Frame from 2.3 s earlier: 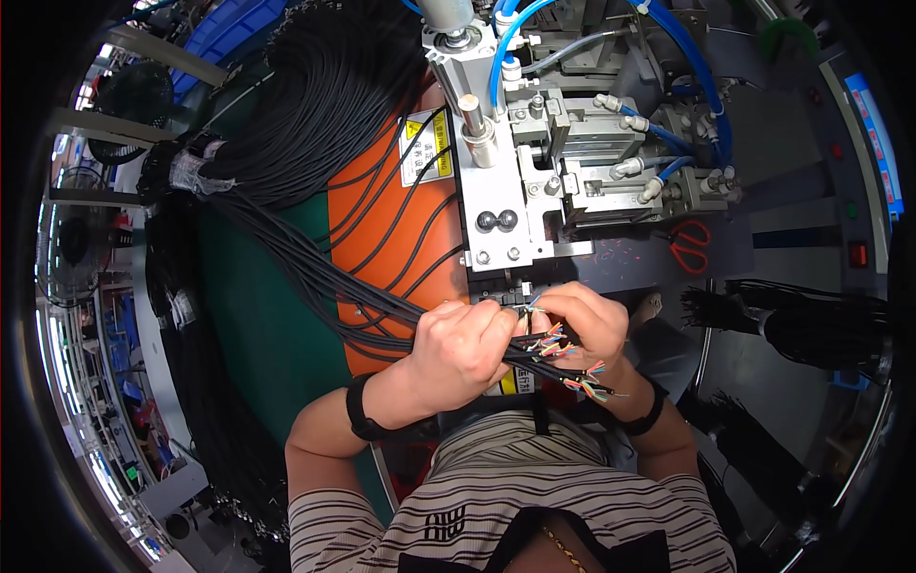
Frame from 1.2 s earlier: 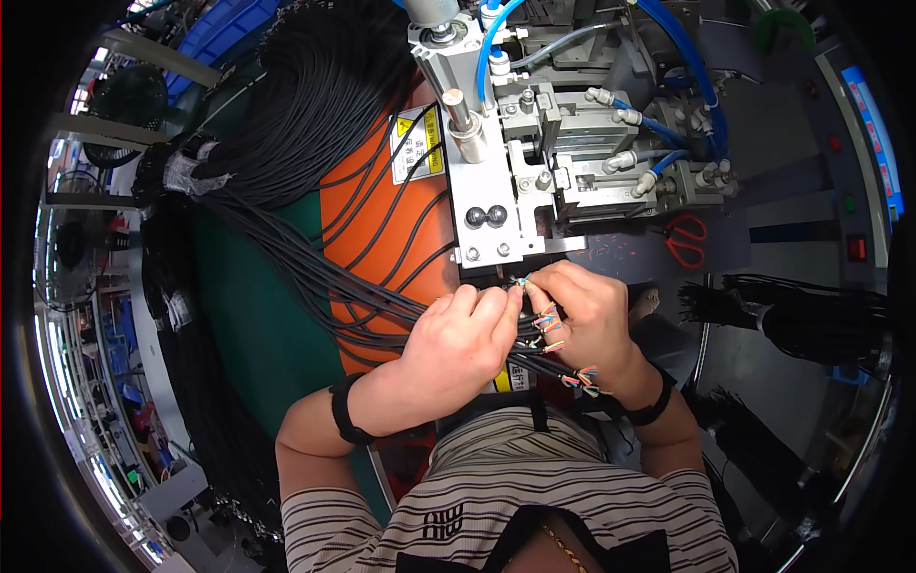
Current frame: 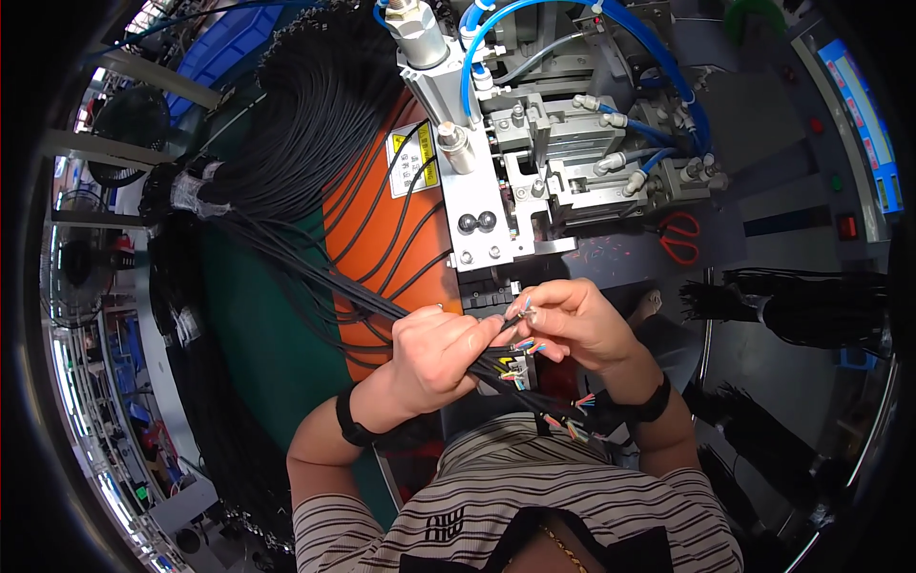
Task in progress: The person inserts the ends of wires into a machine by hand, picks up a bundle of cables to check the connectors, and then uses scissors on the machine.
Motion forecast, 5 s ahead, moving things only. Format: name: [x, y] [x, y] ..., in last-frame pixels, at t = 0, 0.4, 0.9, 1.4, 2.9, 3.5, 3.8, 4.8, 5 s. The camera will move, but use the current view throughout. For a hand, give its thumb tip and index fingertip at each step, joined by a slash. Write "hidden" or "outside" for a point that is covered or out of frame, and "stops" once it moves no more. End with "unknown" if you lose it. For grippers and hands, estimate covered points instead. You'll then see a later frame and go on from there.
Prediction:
left hand: [499, 345]/[500, 319] [492, 347]/[505, 319] [504, 335]/[517, 308] [505, 328]/[507, 312] [489, 339]/[503, 297] [489, 343]/[513, 296] [492, 338]/[513, 293] stops
right hand: [530, 311]/[513, 318] [532, 327]/[520, 319] [530, 311]/[524, 297] [535, 303]/[526, 290] [531, 300]/[533, 291] [528, 294]/[529, 287] stops

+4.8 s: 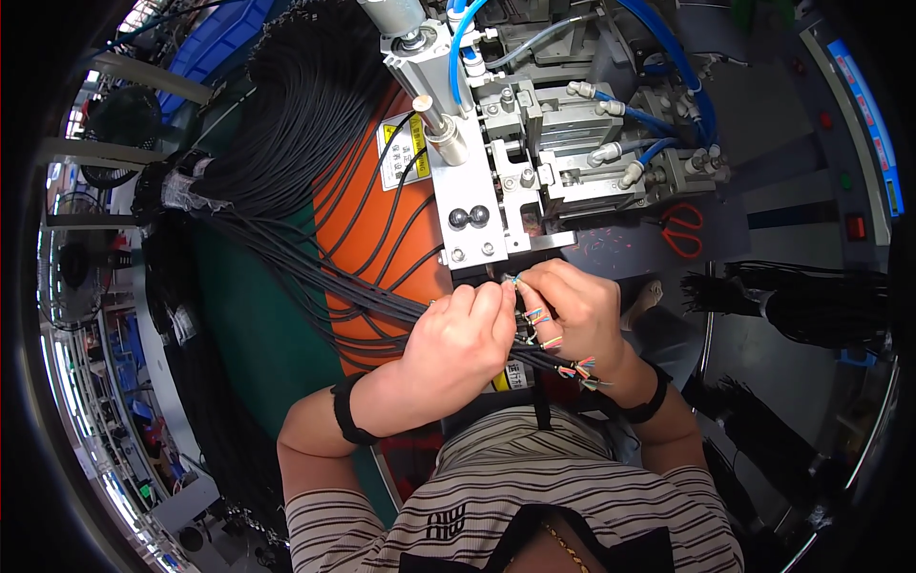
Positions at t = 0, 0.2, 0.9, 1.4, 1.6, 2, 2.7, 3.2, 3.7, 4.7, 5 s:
left hand: [491, 327]/[504, 285] [494, 324]/[506, 285] [493, 325]/[512, 283] [491, 331]/[511, 284] [492, 329]/[511, 284] [493, 326]/[507, 283] [473, 335]/[489, 298] [488, 341]/[497, 318] [497, 337]/[505, 311] [504, 335]/[504, 313] [504, 333]/[500, 311]
right hand: [528, 282]/[527, 275] [529, 282]/[527, 275] [528, 283]/[528, 273] [524, 285]/[526, 274] [527, 279]/[529, 270] [526, 284]/[530, 280] [526, 312]/[515, 291] [532, 322]/[520, 309] [521, 309]/[513, 292] [534, 305]/[525, 294] [524, 305]/[521, 298]

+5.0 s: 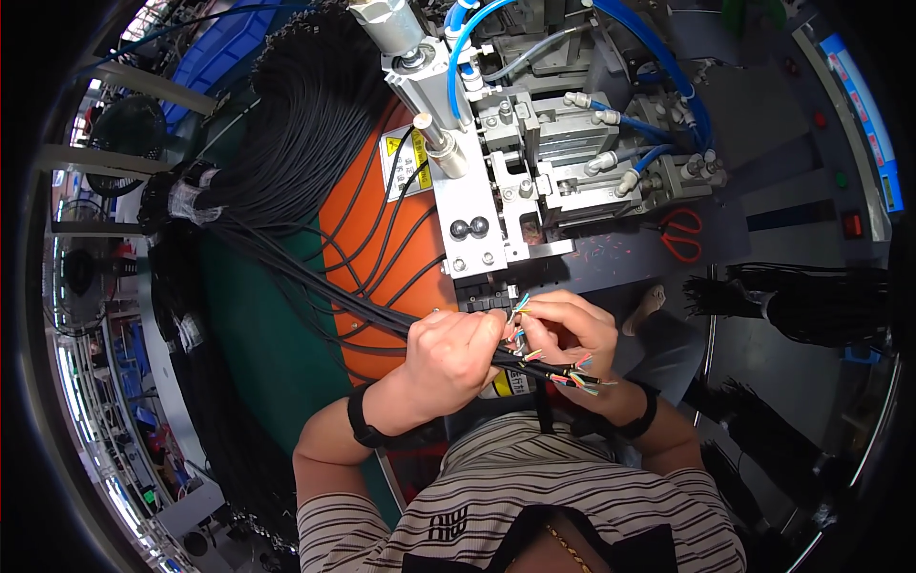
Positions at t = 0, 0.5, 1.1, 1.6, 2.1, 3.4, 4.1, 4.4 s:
bunch of black cables with colored wire ends: [384, 317] [385, 318] [381, 322] [385, 317] [384, 312] [385, 310] [357, 312] [371, 316]
left hand: [505, 341]/[500, 319] [500, 349]/[504, 322] [479, 338]/[499, 292] [488, 340]/[508, 296] [490, 338]/[506, 292] [490, 335]/[508, 292] [455, 329]/[460, 294] [486, 334]/[486, 309]
right hand: [523, 313]/[520, 306] [523, 314]/[523, 313] [527, 297]/[526, 288] [523, 292]/[524, 284] [527, 293]/[527, 282] [526, 293]/[531, 288] [503, 317]/[507, 300] [517, 319]/[510, 299]

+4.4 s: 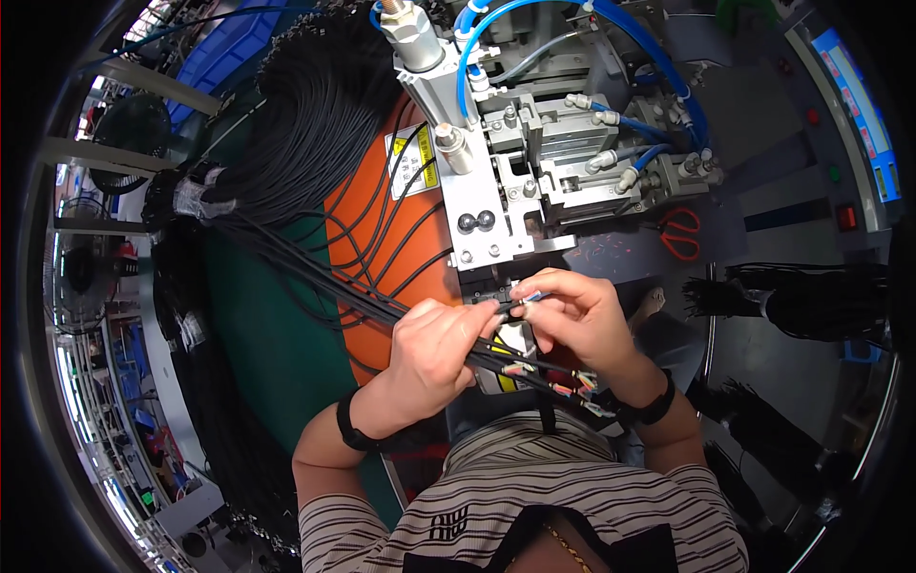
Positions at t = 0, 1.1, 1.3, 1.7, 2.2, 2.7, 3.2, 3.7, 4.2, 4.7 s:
left hand: [492, 330]/[493, 304] [509, 335]/[510, 310] [509, 331]/[510, 308] [517, 331]/[507, 320] [511, 334]/[502, 324] [509, 342]/[501, 326] [485, 337]/[508, 293] [488, 333]/[513, 291] [497, 329]/[513, 292] [500, 329]/[513, 292]
right hand: [523, 315]/[516, 294] [539, 303]/[528, 291] [539, 303]/[527, 293] [527, 312]/[519, 306] [532, 304]/[531, 303] [532, 307]/[531, 307] [533, 297]/[534, 291] [530, 291]/[531, 284] stops

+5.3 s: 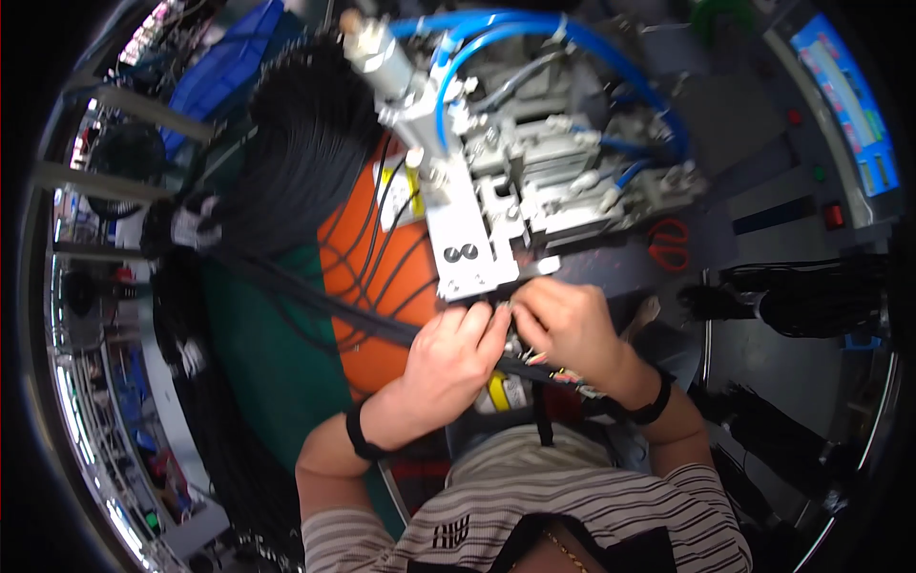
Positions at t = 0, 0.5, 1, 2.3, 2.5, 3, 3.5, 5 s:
bunch of black cables with colored wire ends: [384, 328] [360, 326] [371, 331] [376, 327] [380, 326] [388, 327] [384, 330] [386, 335]
left hand: [485, 350]/[502, 307] [454, 353]/[467, 333] [484, 345]/[484, 325] [501, 341]/[500, 329] [495, 337]/[499, 324] [497, 343]/[501, 326] [493, 336]/[493, 322] [498, 338]/[488, 333]
right hand: [519, 307]/[520, 300] [508, 322]/[508, 311] [504, 328]/[499, 313] [518, 330]/[521, 308] [519, 318]/[517, 299] [517, 334]/[515, 315] [525, 324]/[515, 308] [516, 320]/[512, 314]

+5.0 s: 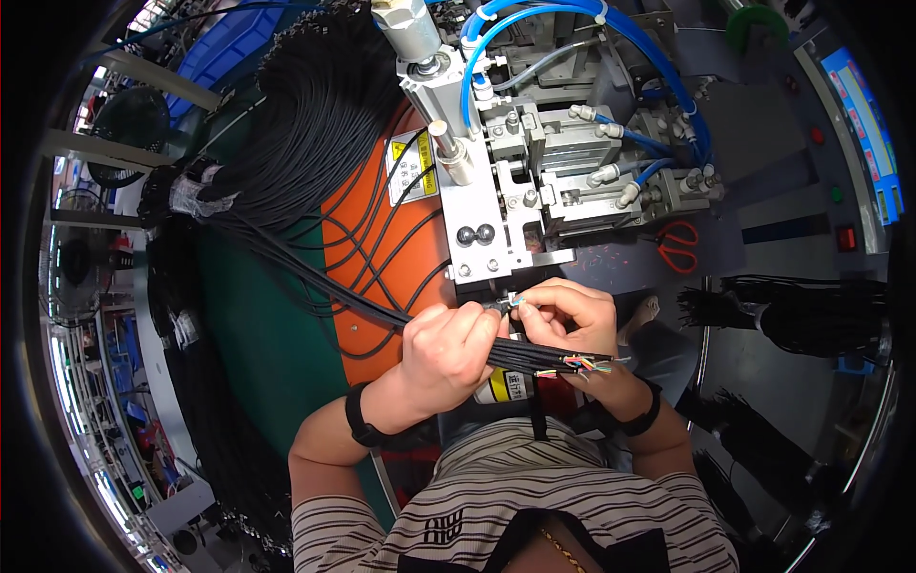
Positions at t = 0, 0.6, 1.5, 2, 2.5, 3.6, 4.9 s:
bunch of black cables with colored wire ends: [381, 317] [381, 317] [387, 320] [387, 319] [389, 318] [390, 316] [364, 335]
left hand: [501, 327]/[491, 322] [485, 336]/[498, 299] [486, 344]/[512, 298] [490, 345]/[515, 299] [489, 345]/[514, 299] [490, 339]/[511, 295] [466, 372]/[492, 324]

